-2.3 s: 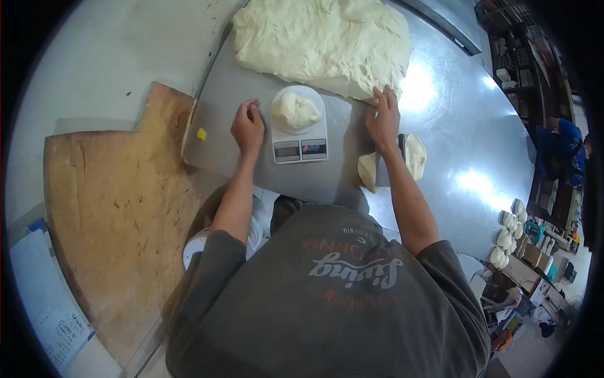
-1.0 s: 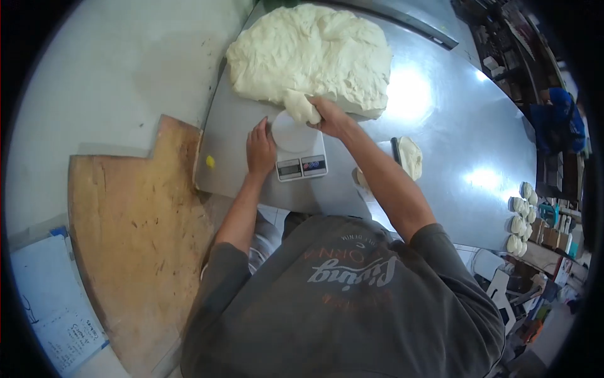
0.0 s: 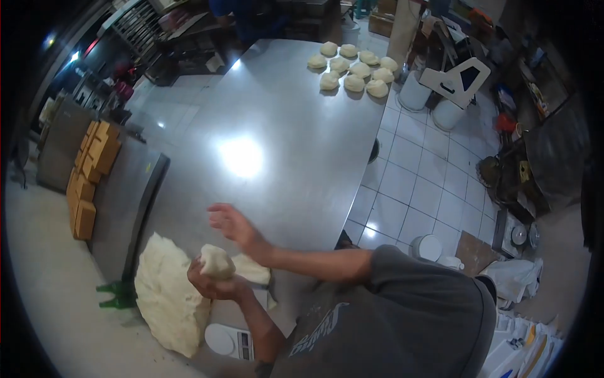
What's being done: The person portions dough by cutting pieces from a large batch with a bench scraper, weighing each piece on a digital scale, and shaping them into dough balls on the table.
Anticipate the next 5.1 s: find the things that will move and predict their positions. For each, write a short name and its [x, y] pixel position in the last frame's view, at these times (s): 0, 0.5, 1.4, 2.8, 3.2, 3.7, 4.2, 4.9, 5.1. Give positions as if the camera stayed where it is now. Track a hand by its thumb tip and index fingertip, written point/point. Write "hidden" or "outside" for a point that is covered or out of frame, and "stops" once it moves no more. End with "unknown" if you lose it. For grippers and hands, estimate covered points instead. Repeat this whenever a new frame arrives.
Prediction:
pale dough ball: [216, 262] [297, 24] [297, 86] stops
pale dough portion: [260, 307] [260, 307] [260, 307] [248, 339] [213, 336] stops
black-handled bench scraper: [261, 295] [261, 295] [244, 289] [291, 277] [275, 258] [291, 268] [256, 293] [265, 289] [267, 289]
small dough scrap: hidden hidden hidden hidden hidden hidden [264, 301] [250, 317] [252, 322]
left hand: [205, 271]/[191, 252] [247, 221]/[231, 214] [245, 330]/[240, 325] [249, 338]/[237, 348] [223, 336]/[204, 342] [249, 282]/[241, 281] [261, 304]/[261, 305] [258, 323]/[251, 319] [255, 327]/[252, 323]
right hand: [220, 222]/[209, 209] [293, 28]/[304, 12] [251, 298]/[241, 284] [287, 286]/[280, 277] [265, 269]/[264, 258] [277, 281]/[280, 269] [255, 305]/[238, 296] [260, 298]/[249, 287] [264, 299]/[254, 286]

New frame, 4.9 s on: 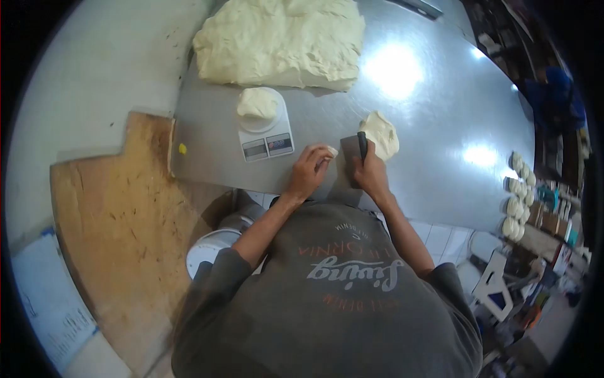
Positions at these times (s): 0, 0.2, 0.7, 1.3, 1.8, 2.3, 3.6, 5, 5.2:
black-handled bench scraper: [354, 154] [357, 157] [351, 155] [327, 171] [343, 177] [346, 176] [348, 169] [339, 174] [347, 166]
small dough scrap: [331, 151] [329, 158] [328, 160] [307, 169] [330, 159] [330, 159] [326, 163] hidden [327, 163]
left hand: [326, 164]/[331, 155] [321, 163]/[328, 158] [324, 167]/[319, 153] [305, 176]/[302, 164] [269, 116]/[245, 94] [229, 93]/[165, 83] [323, 167]/[318, 163] [236, 101]/[230, 99] [228, 95]/[225, 94]
right hand: [357, 158]/[367, 141] [360, 164]/[372, 148] [356, 165]/[366, 147] [346, 181]/[344, 161] [358, 184]/[361, 165] [359, 184]/[363, 164] [350, 173]/[356, 153] [343, 179]/[347, 158] [349, 167]/[355, 148]

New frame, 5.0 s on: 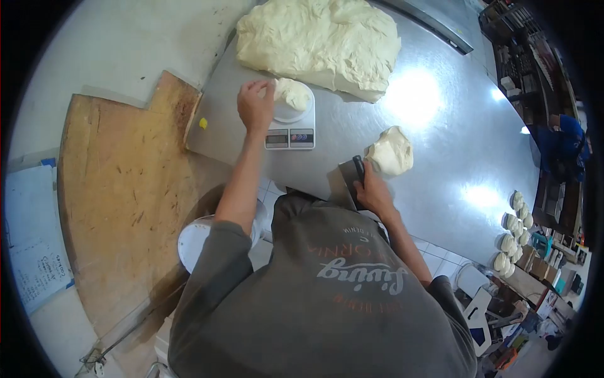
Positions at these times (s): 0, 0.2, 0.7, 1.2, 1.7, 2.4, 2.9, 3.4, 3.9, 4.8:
pale dough portion: [291, 94] [291, 94] [291, 94] [291, 94] [256, 73] [468, 180] [504, 257] [495, 262] [491, 259] [491, 259]
black-handled bench scraper: [353, 179] [363, 172] [397, 150] [397, 150] [397, 150] [397, 150] [397, 150] [397, 150] [397, 150] [431, 185]
left hand: [272, 86]/[266, 83] [263, 80]/[259, 80] [236, 127]/[237, 124] [271, 42]/[269, 35] [244, 63]/[260, 56] [475, 154]/[473, 159] [480, 219]/[491, 200] [415, 178]/[421, 163] [371, 156]/[371, 143] [381, 173]/[388, 153]
right hand: [357, 183]/[364, 163] [366, 172]/[374, 155] [401, 171]/[415, 164] [346, 170]/[345, 162] [373, 184]/[374, 178] [490, 183]/[485, 172] [508, 263]/[506, 263] [489, 247]/[494, 258] [486, 233]/[490, 238] [439, 184]/[442, 186]

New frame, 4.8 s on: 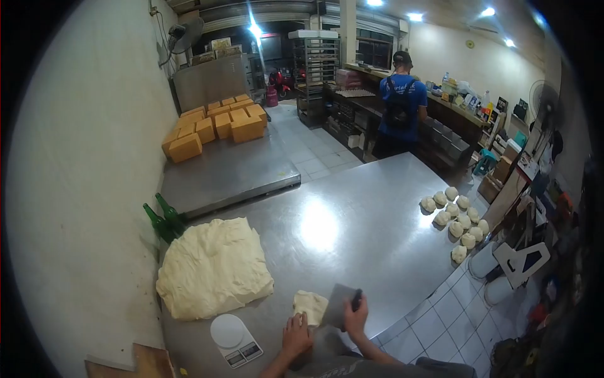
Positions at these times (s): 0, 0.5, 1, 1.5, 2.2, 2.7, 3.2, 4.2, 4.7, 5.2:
black-handled bench scraper: [343, 305] [350, 306] [312, 303] [304, 283] [301, 326] [320, 329] [337, 321] [336, 293] [276, 333] [319, 338]
flat dough slab: [311, 306] [312, 302] [300, 321] [300, 322] [298, 313] [298, 313] [303, 318] [289, 315] [278, 324] [278, 324]
pale dough portion: hidden hidden hidden hidden [293, 342] [223, 328] stops
left hand: [311, 329]/[304, 315] [324, 316]/[306, 299] [294, 340]/[296, 322] [284, 340]/[271, 328] [295, 353]/[283, 349] [228, 336]/[210, 331] [299, 315]/[298, 299] [291, 325]/[283, 316] [281, 348]/[277, 345] [283, 341]/[277, 335]
right hand: [345, 299]/[352, 296] [354, 299]/[358, 294] [306, 307]/[309, 291] [302, 280]/[308, 274] [309, 327]/[307, 320] [320, 330]/[325, 322] [332, 315]/[338, 310] [332, 285]/[338, 279] [281, 335]/[279, 328] [318, 337]/[321, 329]

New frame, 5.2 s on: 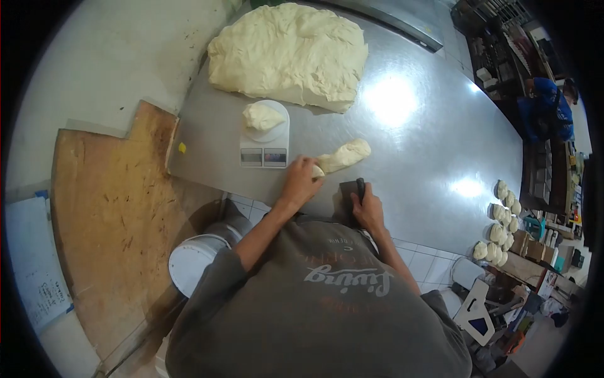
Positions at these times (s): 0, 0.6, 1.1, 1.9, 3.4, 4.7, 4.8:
black-handled bench scraper: [353, 196] [353, 199] [362, 198] [322, 159] [354, 201] [308, 174] [307, 175]
left hand: [319, 172]/[318, 161] [267, 125]/[256, 105] [335, 167]/[328, 159] [308, 171]/[304, 170] [331, 173]/[325, 158] [306, 182]/[299, 171] [305, 180]/[300, 173]
right hand: [353, 195]/[362, 189] [355, 194]/[362, 189] [361, 190]/[369, 186] [323, 163]/[329, 155] [355, 197]/[360, 184] [315, 176]/[317, 166] [318, 180]/[319, 171]

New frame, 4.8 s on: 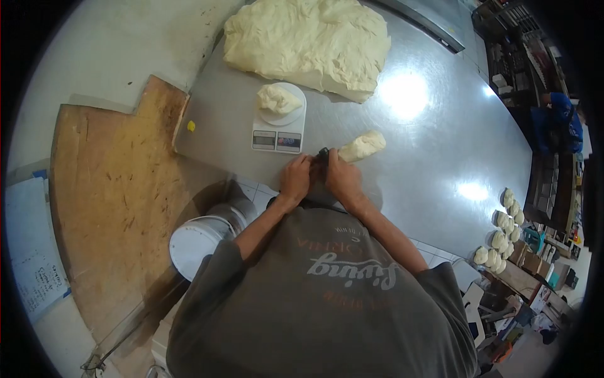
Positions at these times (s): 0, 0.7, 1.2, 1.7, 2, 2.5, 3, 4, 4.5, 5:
black-handled bench scraper: [321, 163] [347, 177] [341, 186] [363, 193] [364, 193] [391, 184] [386, 189] [376, 175] stops
left hand: [318, 168]/[314, 160] [327, 172]/[324, 167] [330, 179]/[328, 173] [305, 144]/[304, 138] [272, 96]/[269, 86] [222, 125]/[223, 124] [231, 135]/[231, 133] [236, 137]/[236, 135] [236, 138]/[237, 136] [231, 108]/[233, 105]
right hand: [331, 169]/[333, 160] [353, 182]/[356, 169] [354, 186]/[353, 175] [366, 195]/[374, 186] [365, 192]/[373, 182] [397, 172]/[404, 171] [394, 177]/[398, 181] [318, 165]/[320, 157] [306, 94]/[295, 86] [347, 122]/[347, 120]

